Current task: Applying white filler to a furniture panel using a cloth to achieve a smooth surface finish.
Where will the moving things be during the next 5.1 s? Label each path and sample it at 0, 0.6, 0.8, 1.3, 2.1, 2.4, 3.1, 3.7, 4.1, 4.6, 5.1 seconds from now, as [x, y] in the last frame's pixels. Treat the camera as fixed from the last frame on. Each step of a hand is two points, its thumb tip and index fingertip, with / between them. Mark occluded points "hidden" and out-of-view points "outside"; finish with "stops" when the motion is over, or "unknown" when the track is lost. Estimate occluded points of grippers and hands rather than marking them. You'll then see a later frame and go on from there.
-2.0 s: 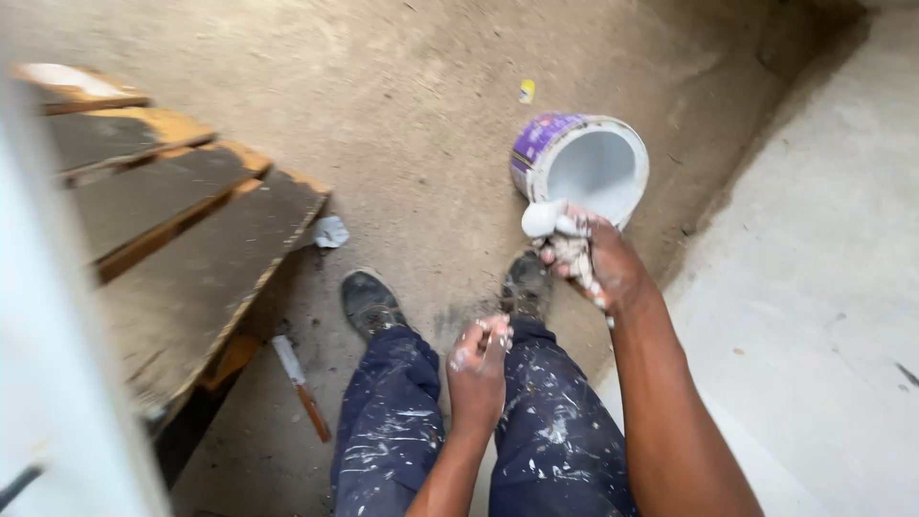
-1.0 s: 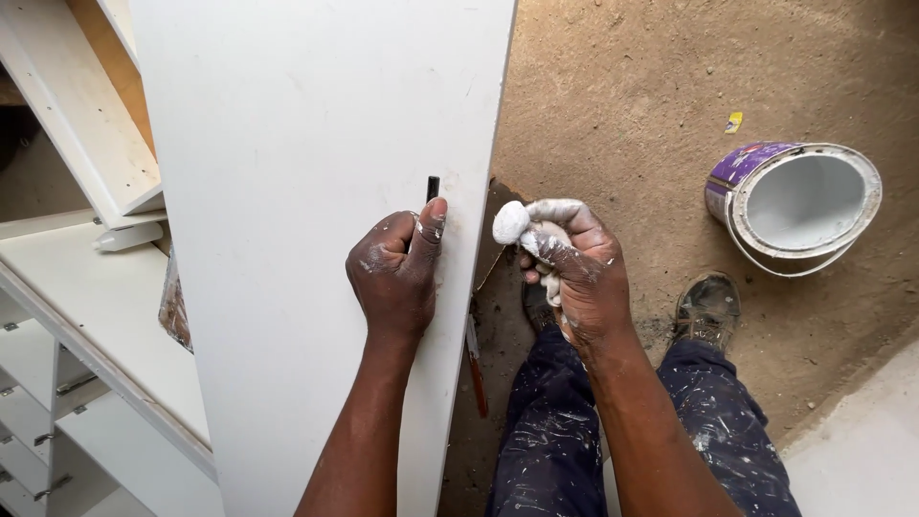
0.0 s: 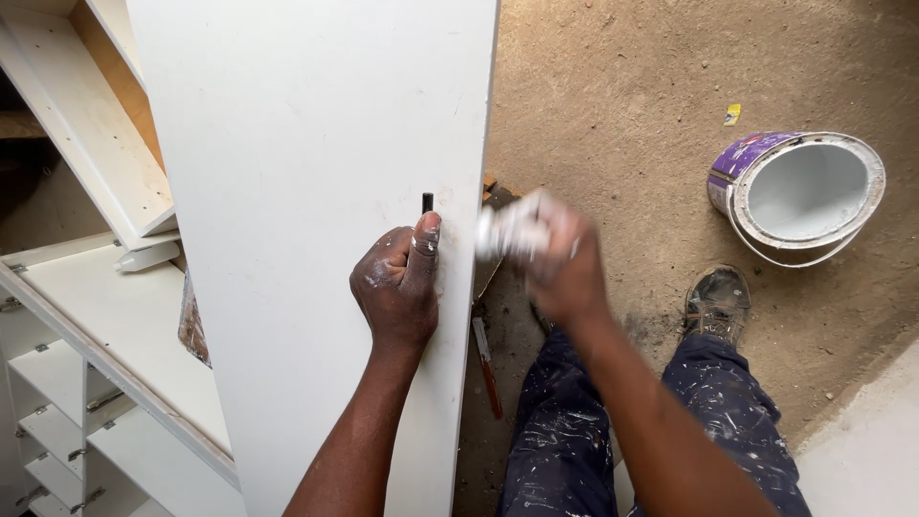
white filler-soaked cloth wad: [503, 234] [518, 122] [537, 3] [502, 372] [511, 5] [494, 234] [487, 322] [768, 255] [793, 193] [794, 187] [706, 217]
purple paint can with white handle: [795, 188] [795, 188] [795, 188] [795, 188] [795, 188] [795, 188] [795, 188] [795, 188] [795, 188] [782, 191] [708, 220]
white door panel with black handle: [319, 244] [326, 233] [324, 236] [327, 243] [320, 238] [326, 258] [333, 298] [433, 340] stops
left hand: [430, 219]/[394, 275] [429, 219]/[397, 275] [430, 220]/[398, 276] [428, 223]/[398, 279] [416, 211]/[390, 268] [419, 208]/[420, 275] [418, 205]/[421, 268] [682, 339]/[667, 324] [737, 309]/[712, 292] [738, 252]/[726, 239] [678, 290]/[650, 277]
right hand: [498, 243]/[503, 243] [517, 121]/[520, 126] outside [496, 371]/[505, 380] outside [481, 235]/[495, 240] [479, 336]/[493, 330] [769, 264]/[764, 245] [783, 194]/[785, 187] [787, 190]/[792, 184] [701, 224]/[703, 214]

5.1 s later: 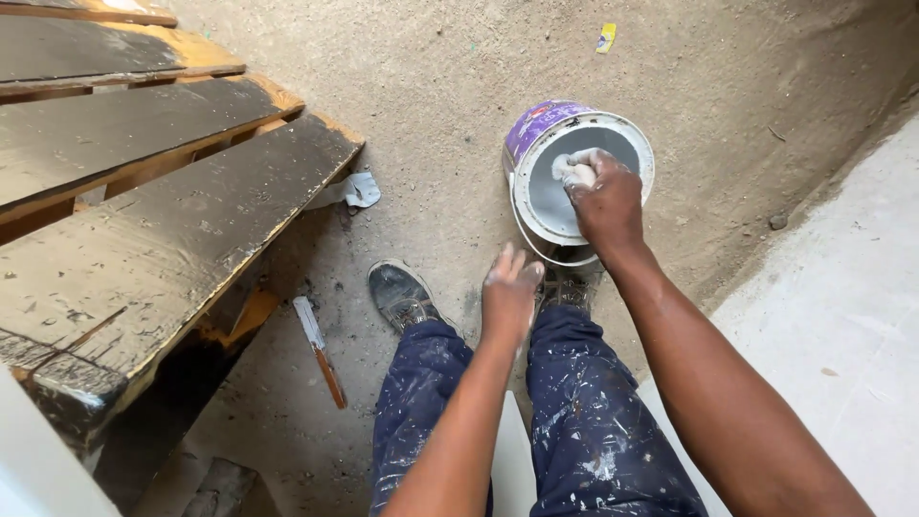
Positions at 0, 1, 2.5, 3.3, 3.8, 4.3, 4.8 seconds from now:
white filler-soaked cloth wad: [574, 172] [562, 167] [579, 246] [555, 219] [544, 305] outside outside
left hand: [539, 271]/[506, 249] [547, 324]/[516, 296] [552, 351]/[531, 327] [582, 437]/[542, 379] outside outside outside
right hand: [568, 181]/[570, 168] [576, 155]/[570, 170] [571, 241]/[565, 235] [548, 216]/[562, 225] [564, 286]/[544, 289] outside outside/[263, 497]

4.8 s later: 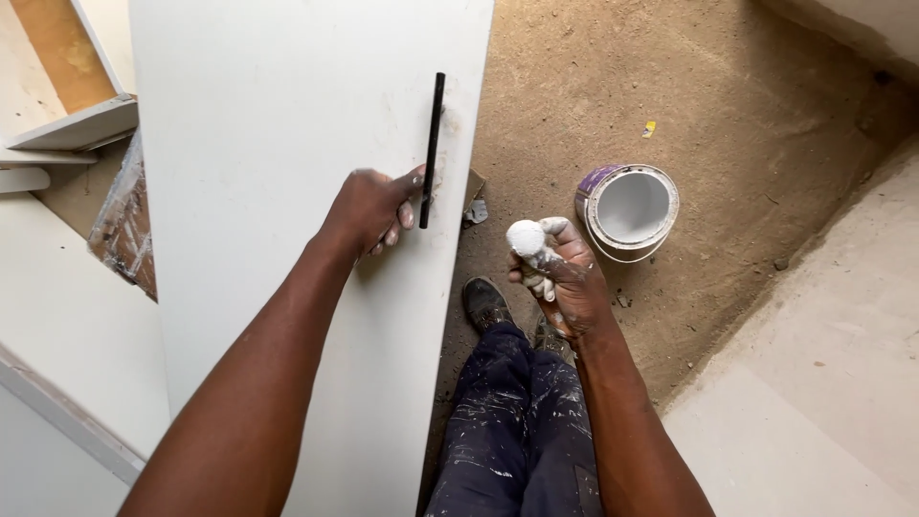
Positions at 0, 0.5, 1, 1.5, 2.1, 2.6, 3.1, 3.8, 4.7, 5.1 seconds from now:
white filler-soaked cloth wad: [531, 250] [496, 254] [486, 257] [482, 250] [502, 108] [464, 356] [495, 150] [471, 291] [458, 328] [458, 363]
white door panel with black handle: [294, 201] [299, 221] [296, 212] [296, 213] [296, 208] [292, 216] [299, 207] [291, 227] [284, 272] [277, 298]
left hand: [426, 170]/[409, 224] [435, 166]/[418, 226] [434, 168]/[414, 230] [435, 166]/[415, 231] [446, 169]/[410, 233] [442, 174]/[414, 231] [444, 171]/[416, 227] [432, 171]/[414, 239] [436, 206]/[384, 249] [425, 217]/[385, 257]
right hand: [525, 241]/[539, 227] [489, 249]/[494, 240] [486, 257]/[485, 242] [464, 255]/[475, 246] [494, 104]/[510, 99] [449, 362]/[457, 350] [484, 145]/[495, 139] [468, 296]/[470, 291] [456, 332]/[457, 329] [460, 365]/[456, 362]

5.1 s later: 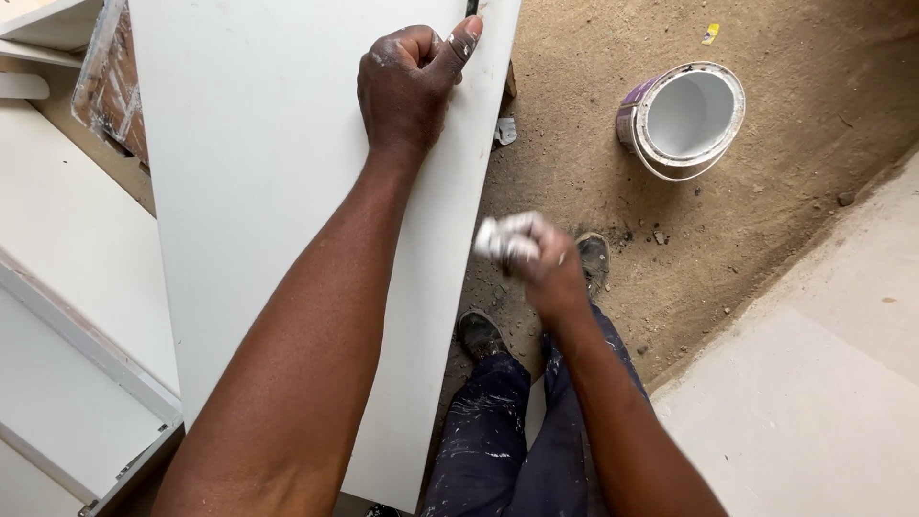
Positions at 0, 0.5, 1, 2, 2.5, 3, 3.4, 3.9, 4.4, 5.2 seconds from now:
white filler-soaked cloth wad: [498, 241] [517, 289] [612, 264] [564, 234] [640, 222] [666, 197] [703, 151] [671, 231] [616, 299] [625, 293]
purple paint can with white handle: [682, 115] [682, 115] [682, 115] [682, 115] [682, 115] [682, 115] [691, 109] [641, 215] [604, 281] [608, 279]
white door panel with black handle: [287, 165] [304, 195] [304, 195] [293, 184] [412, 295] stops
left hand: [476, 22]/[421, 83] [461, 75]/[448, 112] [540, 260]/[545, 278] [468, 46]/outside [479, 74]/[463, 10] [650, 224]/[626, 212] [634, 222]/[615, 218] [559, 306]/[556, 292] [534, 360]/[541, 348] [572, 339]/[580, 330]
right hand: [501, 242]/[495, 241] [522, 286]/[516, 276] [623, 252]/[610, 239] [583, 227]/[563, 201] [631, 228]/[639, 200] [674, 188]/[675, 182] [714, 140]/[709, 138] [674, 223]/[681, 225] [618, 302]/[617, 298] [621, 296]/[634, 293]

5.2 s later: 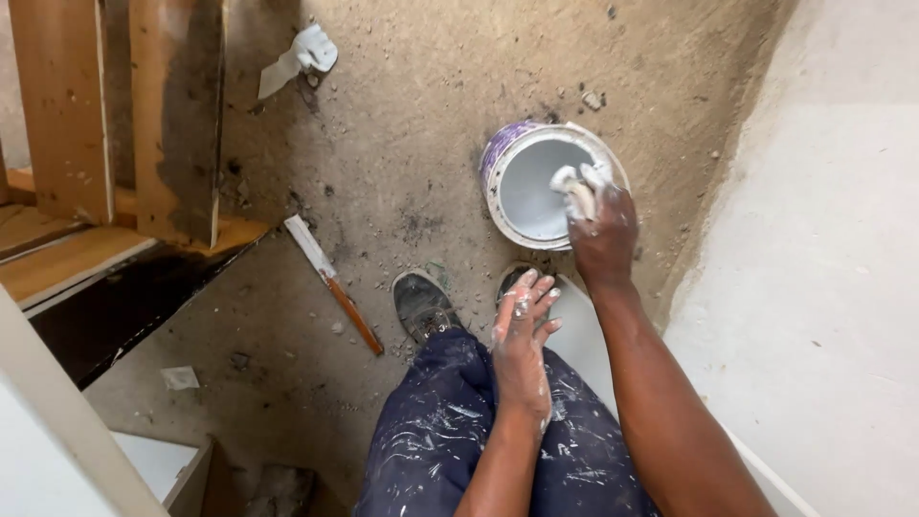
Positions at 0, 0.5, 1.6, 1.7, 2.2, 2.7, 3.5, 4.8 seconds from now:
white filler-soaked cloth wad: [573, 190] [539, 157] [534, 208] [531, 209] [524, 226] [532, 225] [537, 261] hidden
left hand: [523, 295]/[532, 273] [496, 288]/[511, 269] [477, 287]/[492, 269] [476, 290]/[494, 273] [478, 292]/[496, 279] [485, 294]/[503, 281] [478, 302]/[496, 292] [500, 305]/[522, 296]
right hand: [570, 196]/[586, 182] [544, 181]/[540, 181] [538, 212]/[535, 202] [530, 213]/[530, 206] [531, 209]/[526, 216] [536, 230]/[537, 227] [545, 237]/[517, 253] [537, 168]/[539, 178]

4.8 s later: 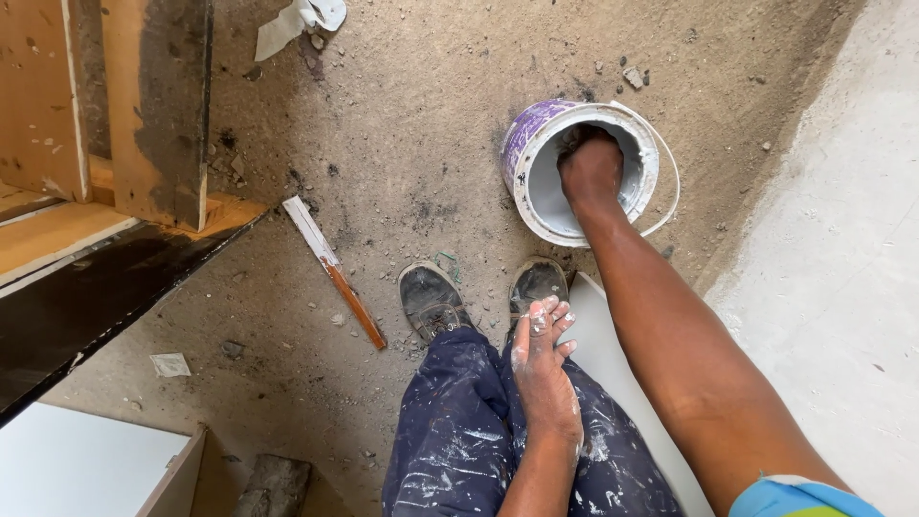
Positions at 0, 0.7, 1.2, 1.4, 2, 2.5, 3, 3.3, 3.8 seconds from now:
white filler-soaked cloth wad: hidden [572, 164] [560, 200] [558, 218] [577, 214] [627, 440] [619, 481] outside hidden
left hand: [531, 310]/[554, 298] [530, 308]/[553, 295] [530, 308]/[556, 297] [526, 308]/[552, 296] [515, 310]/[536, 294] [447, 420]/[535, 359] unknown
right hand: [570, 149]/[571, 161] [592, 151]/[582, 151] [579, 196]/[565, 195] [571, 188]/[558, 199] [575, 187]/[559, 202] [654, 389]/[614, 430] [809, 394]/[586, 409] outside/[317, 506] unknown

